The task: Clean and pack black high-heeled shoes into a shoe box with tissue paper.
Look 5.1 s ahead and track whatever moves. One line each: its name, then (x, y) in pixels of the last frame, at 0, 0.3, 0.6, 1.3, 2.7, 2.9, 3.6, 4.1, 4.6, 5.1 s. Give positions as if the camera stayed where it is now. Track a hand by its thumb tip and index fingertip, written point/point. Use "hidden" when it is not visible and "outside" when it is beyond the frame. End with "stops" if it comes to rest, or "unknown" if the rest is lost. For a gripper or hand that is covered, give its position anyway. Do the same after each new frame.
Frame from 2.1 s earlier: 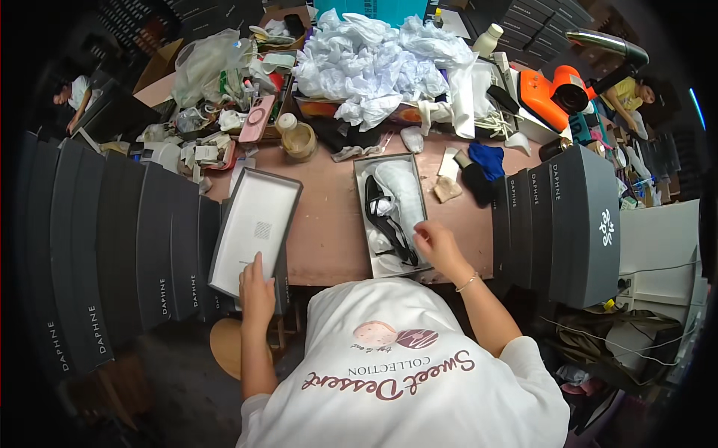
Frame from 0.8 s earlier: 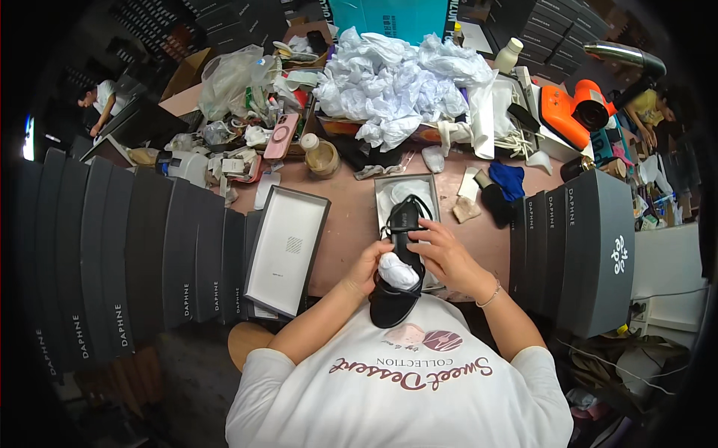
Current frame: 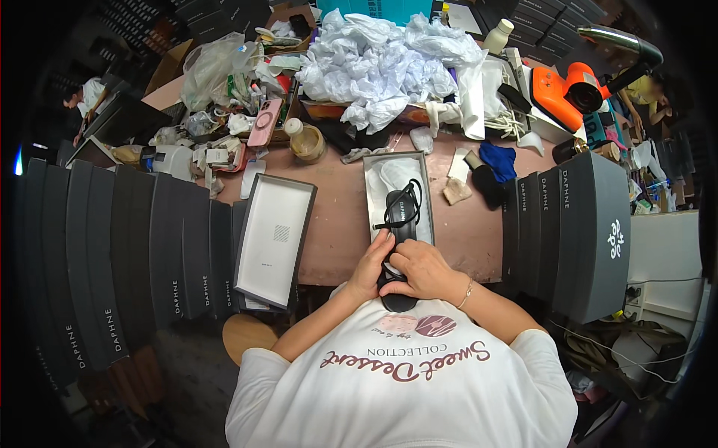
black high-heeled sandal: (399, 244) (397, 244) (394, 232) (388, 218) (379, 229) (360, 226) (352, 260) (342, 239) (249, 231) (248, 221)
black oval sponge: (488, 186) (488, 186) (488, 186) (488, 186) (380, 205) (399, 207) (352, 232) (345, 184) (432, 209) (452, 197)
small white tissue paper: (387, 268) (387, 268) (387, 268) (387, 268) (387, 268) (387, 268) (387, 268) (387, 268) (387, 268) (411, 232)
left hand: (392, 236)/(401, 228) (386, 231)/(398, 226) (390, 224)/(401, 223) (363, 211)/(378, 195) (343, 194)/(384, 193) (321, 193)/(361, 184) (341, 216)/(371, 217) (310, 193)/(349, 190) (221, 184)/(246, 190) (402, 253)/(405, 241)
right hand: (384, 294)/(397, 266) (383, 303)/(398, 277) (376, 292)/(390, 265) (436, 245)/(396, 219) (395, 231)/(372, 216) (425, 227)/(405, 209) (392, 221)/(370, 211) (366, 214)/(348, 183) (434, 223)/(431, 204) (422, 214)/(422, 208)

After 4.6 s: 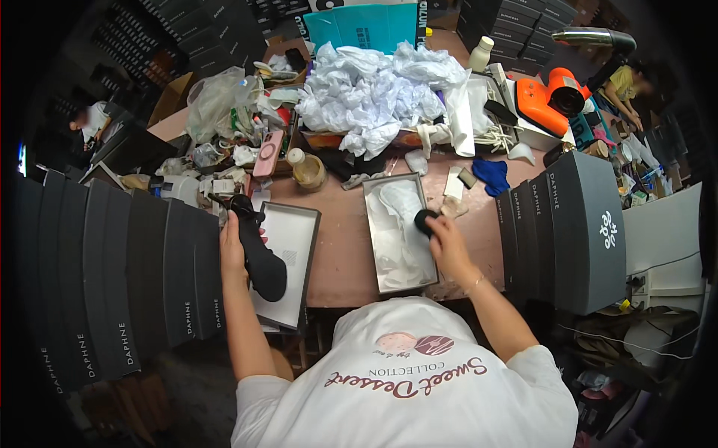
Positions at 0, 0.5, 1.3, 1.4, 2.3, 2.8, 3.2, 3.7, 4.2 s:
black oval sponge: (427, 223) (449, 216) stops
small white tissue paper: (406, 267) (410, 246) (399, 250) (392, 251) (294, 215) (370, 240) (351, 246) (363, 243) (345, 236)
large white wrapping sheet: (399, 213) (399, 213) (399, 213) (399, 213) (399, 213) (399, 213) (409, 229) (405, 229) (381, 223)
left hand: (229, 210)/(253, 216) (405, 272)/(407, 261) (393, 248)/(394, 240) (364, 241)/(366, 233) (278, 242)/(269, 226) (343, 244)/(346, 235) (347, 254)/(339, 236) (380, 251)/(371, 243) (359, 242)/(364, 240)
right hand: (432, 239)/(428, 221) (421, 232)/(421, 227) (417, 249)/(419, 239) (426, 251)/(428, 243) (393, 266)/(384, 250) (353, 308)/(343, 304) (426, 253)/(437, 228) (418, 252)/(426, 232) (414, 234)/(410, 224)

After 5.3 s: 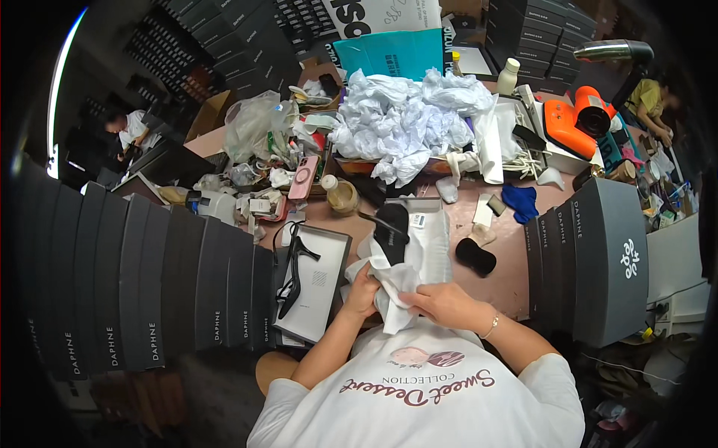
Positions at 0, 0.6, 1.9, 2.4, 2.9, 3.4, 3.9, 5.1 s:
black high-heeled sandal: (390, 244) (444, 296) (419, 270) (404, 285) (396, 292) (353, 264) (365, 255) (428, 275)
black oval sponge: (475, 256) (475, 256) (482, 190) (477, 205) (388, 318) (380, 311) (397, 279) (479, 210)
large white wrapping sheet: (395, 289) (431, 300) (416, 245) stops
left hand: (385, 272)/(388, 255) (389, 316)/(395, 301) (417, 298)/(424, 292) (395, 304)/(414, 303) (360, 292)/(411, 291) (339, 258)/(373, 258) (345, 256)/(383, 259) (390, 281)/(431, 293)
right hand: (416, 308)/(403, 291) (485, 270)/(481, 263) (447, 255)/(431, 246) (489, 217)/(483, 195) (410, 330)/(391, 320) (405, 320)/(385, 313) (424, 299)/(404, 285) (475, 222)/(477, 211)

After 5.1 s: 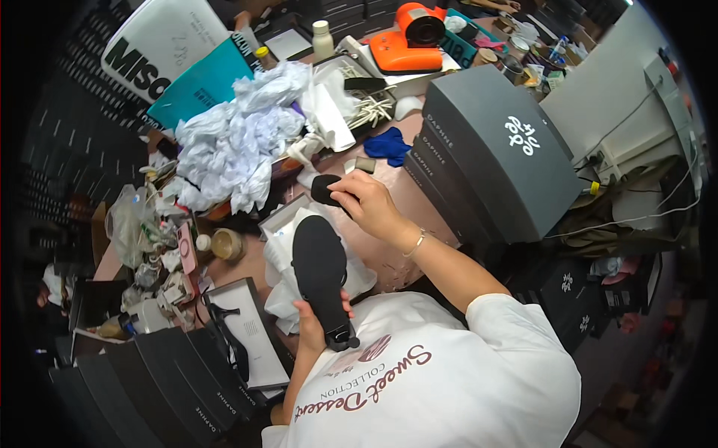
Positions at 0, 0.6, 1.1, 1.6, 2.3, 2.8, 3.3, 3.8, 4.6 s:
black high-heeled sandal: (322, 274) (297, 263) (300, 266) (312, 268) (319, 266) (298, 265) (294, 283) (307, 301) (305, 303)
black oval sponge: (328, 189) (366, 199) (372, 214) stops
red brush: hidden hidden hidden hidden (171, 188) (152, 172) (361, 242) (339, 171) (304, 260)
left hand: (287, 302)/(338, 287) (285, 292)/(316, 283) (322, 271)/(331, 273) (338, 266)/(347, 268) (343, 265)/(346, 265) (329, 268)/(340, 270) (326, 296)/(331, 294) (338, 321)/(336, 314) (338, 312)/(339, 310)
right hand: (334, 201)/(330, 189) (372, 209)/(371, 199) (301, 184)/(295, 184) (215, 224)/(209, 224) (188, 196)/(189, 197) (142, 163)/(145, 170) (376, 252)/(365, 234) (355, 182)/(344, 169) (322, 275)/(306, 256)

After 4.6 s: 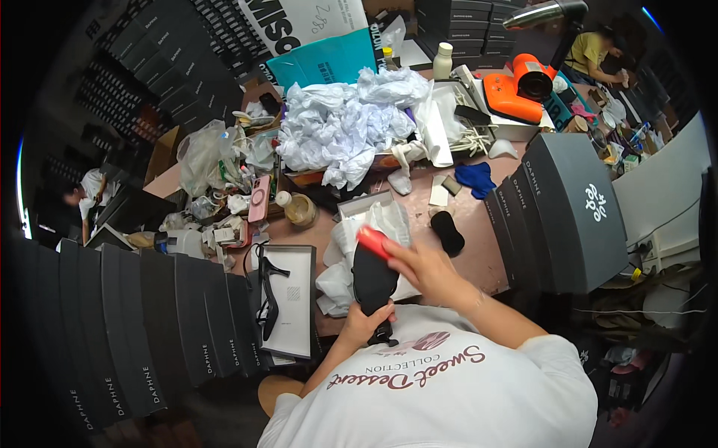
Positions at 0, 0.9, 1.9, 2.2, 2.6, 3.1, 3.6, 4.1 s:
black high-heeled sandal: (268, 295) (268, 295) (268, 295) (264, 298) (272, 294) (324, 263) (327, 268) (369, 258)
black high-heeled sandal: (375, 284) (352, 284) (344, 263) (325, 277) stops
red brush: (385, 248) (396, 279) (438, 253) (399, 271) (399, 275) (405, 247) (373, 303) (455, 205)
left hand: (391, 307)/(391, 306) (321, 282)/(359, 275) (334, 264)/(327, 256) (271, 294)/(257, 294) (278, 298)/(265, 292) (296, 254)/(320, 240) (298, 258)/(321, 247) (374, 266)/(377, 252)
right hand: (395, 266)/(388, 245) (413, 294)/(400, 278) (452, 267)/(445, 250) (415, 281)/(406, 264) (406, 289)/(398, 272) (419, 262)/(413, 240) (390, 320)/(376, 302) (459, 219)/(460, 202)

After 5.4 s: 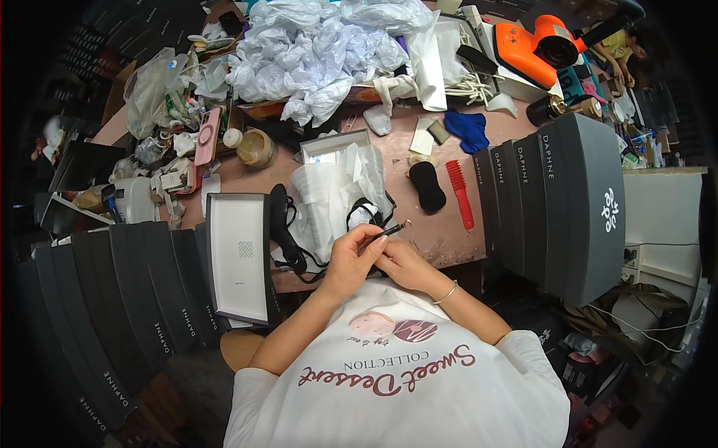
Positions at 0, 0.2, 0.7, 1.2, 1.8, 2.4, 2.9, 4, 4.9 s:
black high-heeled sandal: (367, 233) (366, 230) (359, 230) (341, 221) (341, 228) (349, 234) (373, 227) (378, 234) (374, 228)
small metal thread snips: hidden hidden hidden hidden (395, 145) (410, 157) (407, 250) (398, 259) (400, 252)
left hand: (382, 240)/(384, 234) (382, 241)/(380, 237) (388, 244)/(386, 233) (333, 220)/(334, 214) (314, 223)/(318, 218) (336, 241)/(339, 241) (369, 238)/(371, 236) (371, 246)/(373, 244) (370, 239)/(372, 235)
right hand: (372, 256)/(369, 253) (378, 257)/(377, 240) (395, 227)/(393, 230) (365, 126)/(356, 124) (404, 144)/(404, 141) (412, 157)/(410, 163) (398, 256)/(398, 247) (398, 264)/(399, 255) (395, 258)/(397, 252)

